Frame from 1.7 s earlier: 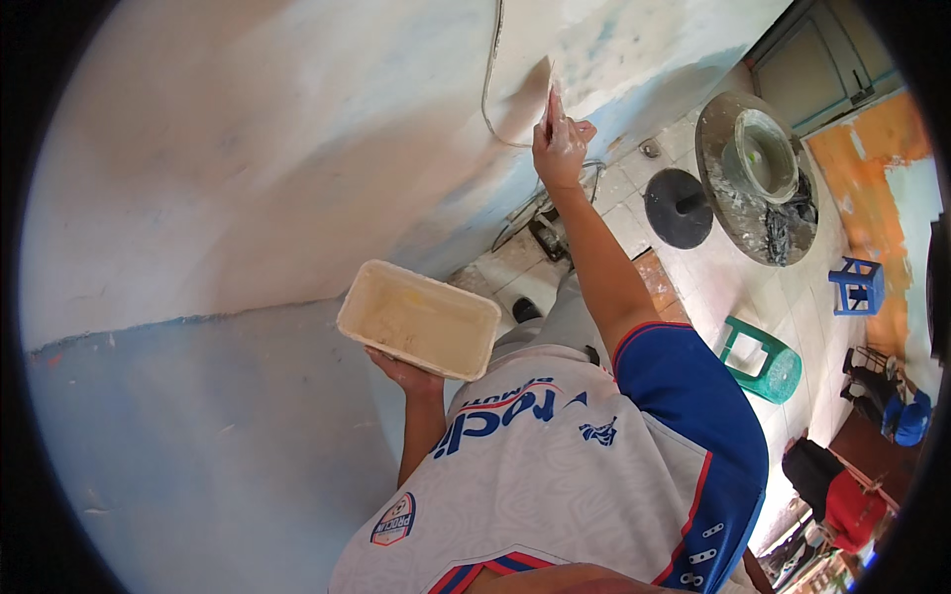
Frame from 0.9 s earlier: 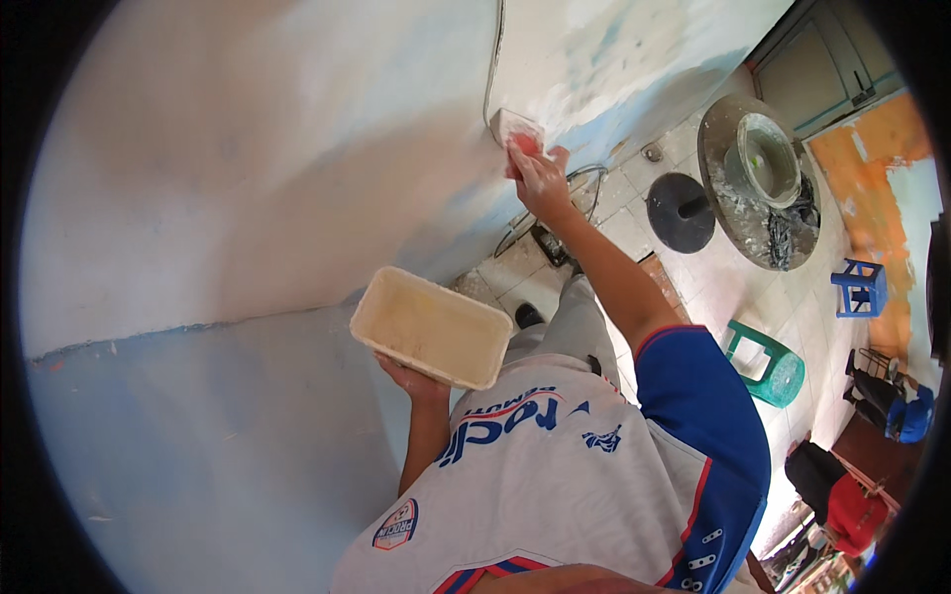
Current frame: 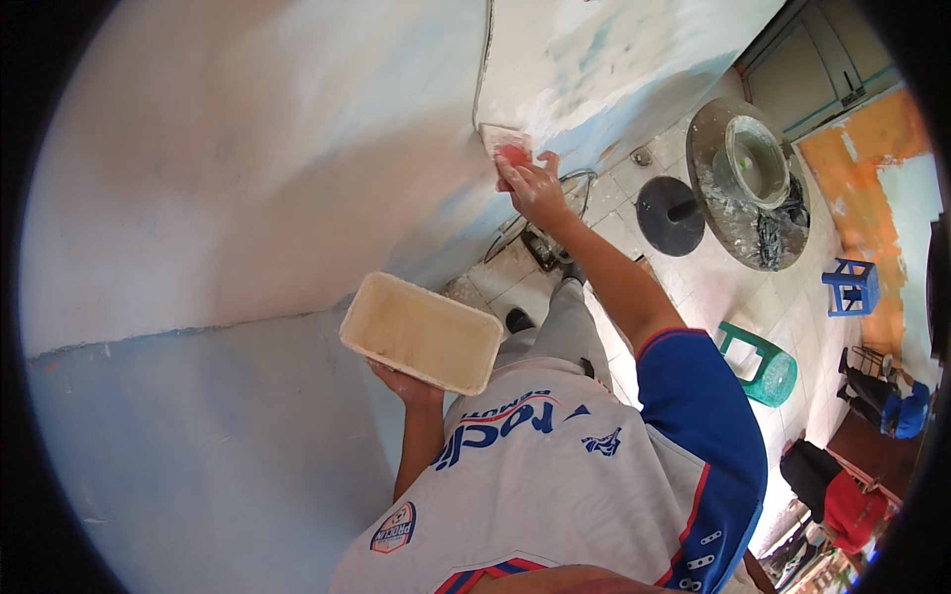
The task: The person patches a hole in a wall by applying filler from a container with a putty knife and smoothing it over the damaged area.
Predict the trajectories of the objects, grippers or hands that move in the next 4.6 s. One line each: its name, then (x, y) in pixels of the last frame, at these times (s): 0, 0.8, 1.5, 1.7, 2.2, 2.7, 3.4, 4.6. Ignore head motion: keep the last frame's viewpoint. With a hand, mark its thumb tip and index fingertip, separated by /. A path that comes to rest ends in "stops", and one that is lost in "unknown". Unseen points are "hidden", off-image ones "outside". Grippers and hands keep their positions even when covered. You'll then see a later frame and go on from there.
cream rectangular plastic filler tub: (422, 333) (417, 325) (418, 332) (420, 326) (430, 329) (425, 334) (432, 320) (432, 316)
red putty knife: (510, 153) (550, 78) (523, 137) (511, 132) (511, 136) (515, 144) (513, 123) (576, 77)
right hand: (513, 172)/(498, 146) (535, 95)/(537, 77) (517, 169)/(514, 146) (506, 153)/(497, 130) (509, 159)/(492, 138) (516, 168)/(498, 148) (513, 150)/(495, 128) (564, 96)/(575, 70)

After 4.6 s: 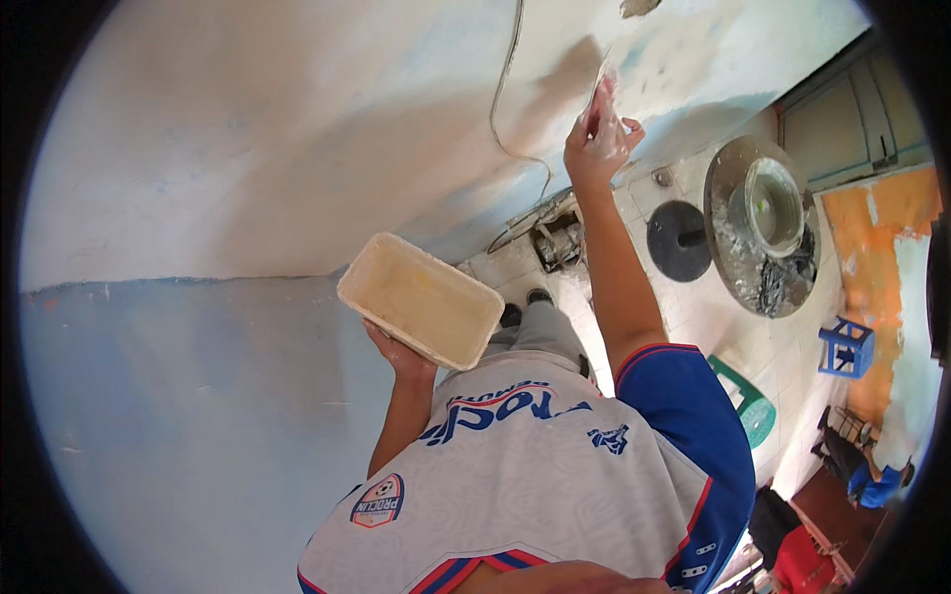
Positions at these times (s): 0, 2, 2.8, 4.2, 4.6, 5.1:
cream rectangular plastic filler tub: (421, 301) (387, 292) (393, 301) (401, 294) (399, 285) (407, 285)
red putty knife: (602, 92) (528, 151) (558, 136) (536, 124) (551, 115) (553, 113)
left hand: (363, 317)/(386, 279) (327, 293)/(355, 260) (335, 299)/(364, 268) (340, 306)/(367, 272) (340, 298)/(365, 263) (349, 310)/(372, 269)
right hand: (587, 109)/(601, 85) (529, 179)/(526, 153) (548, 164)/(535, 138) (519, 150)/(517, 122) (547, 141)/(548, 115) (541, 142)/(537, 116)

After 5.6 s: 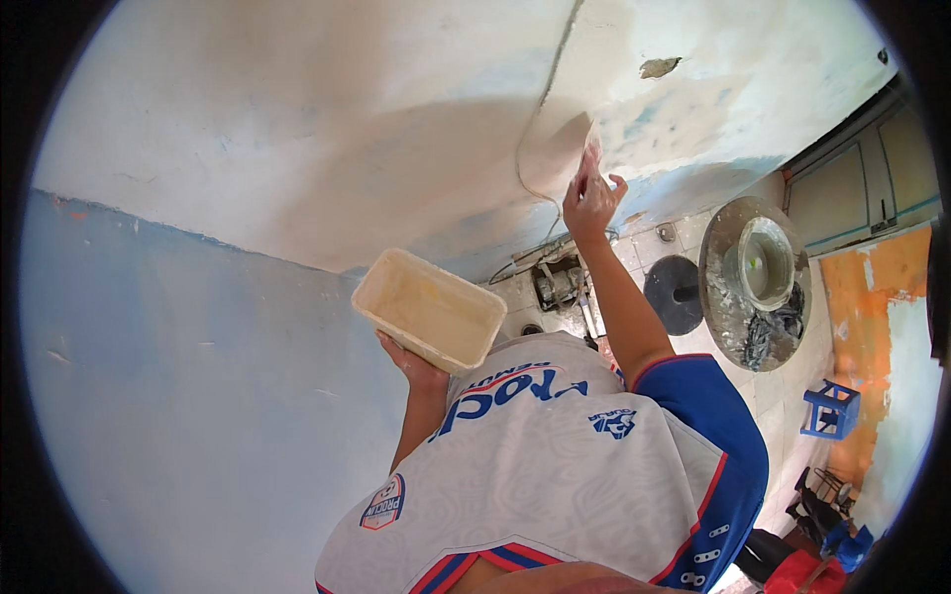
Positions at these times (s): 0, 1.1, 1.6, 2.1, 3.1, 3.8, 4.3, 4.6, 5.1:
cream rectangular plastic filler tub: (429, 310) (421, 294) (424, 289) (428, 278) (432, 286) (427, 283) (424, 281) (426, 282) (449, 276)
red putty knife: (590, 153) (602, 191) (558, 177) (610, 138) (624, 123) (561, 150) (577, 149) (616, 122) (631, 123)
left hand: (377, 331)/(397, 300) (363, 306)/(390, 276) (365, 296)/(395, 270) (368, 286)/(399, 258) (371, 293)/(400, 266) unknown
right hand: (579, 176)/(584, 152) (599, 206)/(613, 196) (551, 192)/(560, 187) (591, 152)/(606, 139) (619, 148)/(630, 128) (557, 173)/(566, 142) (576, 173)/(581, 144) (602, 153)/(616, 125) (620, 147)/(629, 124)

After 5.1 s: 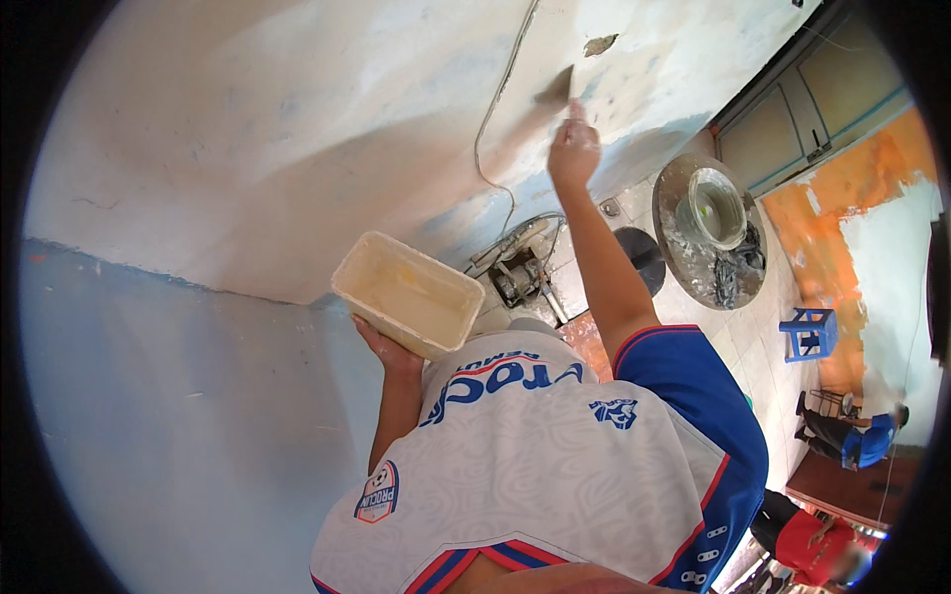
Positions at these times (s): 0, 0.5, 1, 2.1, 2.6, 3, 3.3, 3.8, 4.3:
cream rectangular plastic filler tub: (429, 278) (453, 265) (514, 196) hidden (504, 246) (476, 259) (432, 264) (371, 301) (378, 305)
red putty knife: (575, 99) (584, 150) (607, 208) (601, 224) (571, 222) (620, 150) (589, 128) (509, 136) (523, 147)
right hand: (568, 123)/(574, 100) (604, 161)/(606, 138) (620, 216)/(606, 191) (612, 211)/(580, 189) (577, 189)/(542, 169) (633, 146)/(619, 132) (584, 146)/(583, 154) (501, 152)/(511, 164) (510, 155)/(517, 163)

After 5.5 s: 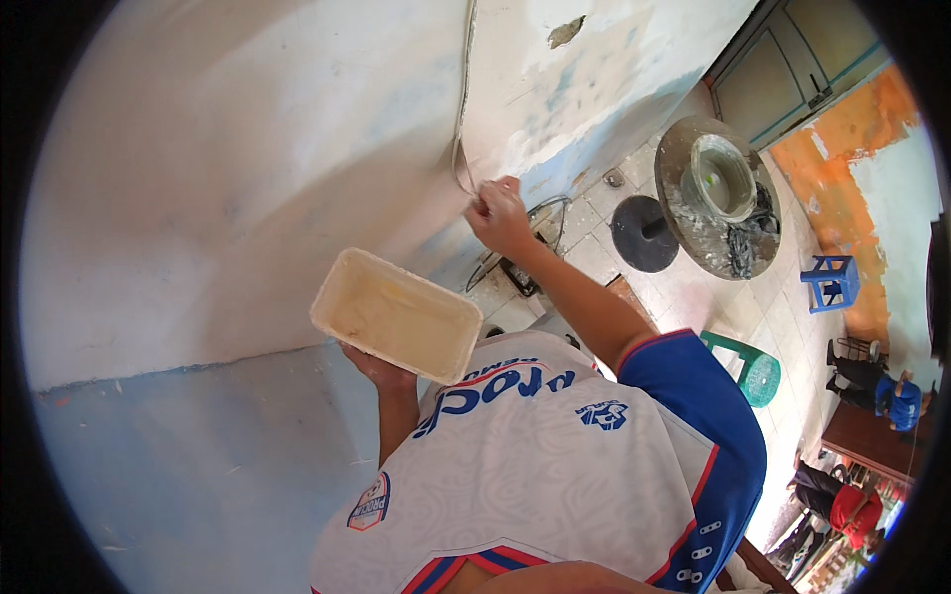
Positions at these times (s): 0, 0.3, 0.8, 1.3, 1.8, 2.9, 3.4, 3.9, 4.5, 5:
cream rectangular plastic filler tub: (397, 316) (395, 313) (397, 316) (399, 318) (414, 324) (436, 331) (434, 327) (436, 318) (436, 314) (437, 303)
red putty knife: (473, 175) (529, 108) (477, 150) (492, 153) (479, 162) (537, 105) (509, 139) (481, 169) (564, 125) (559, 124)
right hand: (480, 193)/(484, 186) (513, 136)/(520, 141) (478, 176)/(487, 178) (486, 178)/(491, 179) (485, 185)/(496, 194) (529, 137)/(535, 154) (507, 162)/(515, 167) (496, 181)/(508, 193) (535, 151)/(540, 164) (526, 150)/(531, 167)

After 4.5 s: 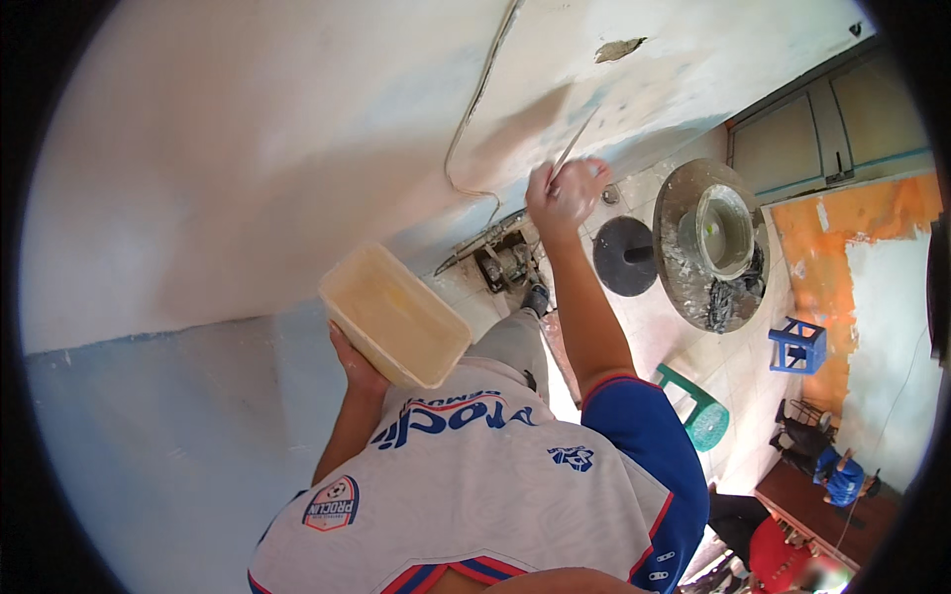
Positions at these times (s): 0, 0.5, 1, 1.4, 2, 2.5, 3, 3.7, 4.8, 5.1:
cream rectangular plastic filler tub: (395, 316) (398, 305) (381, 321) (376, 312) (361, 321) (404, 304) (407, 281) (454, 287) (468, 320) (470, 317)
red putty knife: (574, 146) (569, 144) (541, 181) (501, 191) (517, 213) (509, 238) (445, 286) (551, 166) (496, 139) (513, 135)
left hand: (328, 323)/(357, 292) (326, 317)/(358, 288) (313, 333)/(343, 303) (308, 323)/(339, 292) (297, 329)/(323, 298) (327, 297)/(370, 271) (335, 282)/(383, 254) (385, 315)/(414, 273) (415, 364)/(418, 325) (416, 360)/(420, 319)
right hand: (536, 167)/(537, 183) (526, 164)/(526, 184) (538, 201)/(547, 196) (521, 213)/(526, 197) (545, 230)/(551, 211) (520, 272)/(513, 249) (513, 291)/(487, 267) (573, 177)/(573, 160) (515, 140)/(514, 128) (530, 132)/(530, 122)

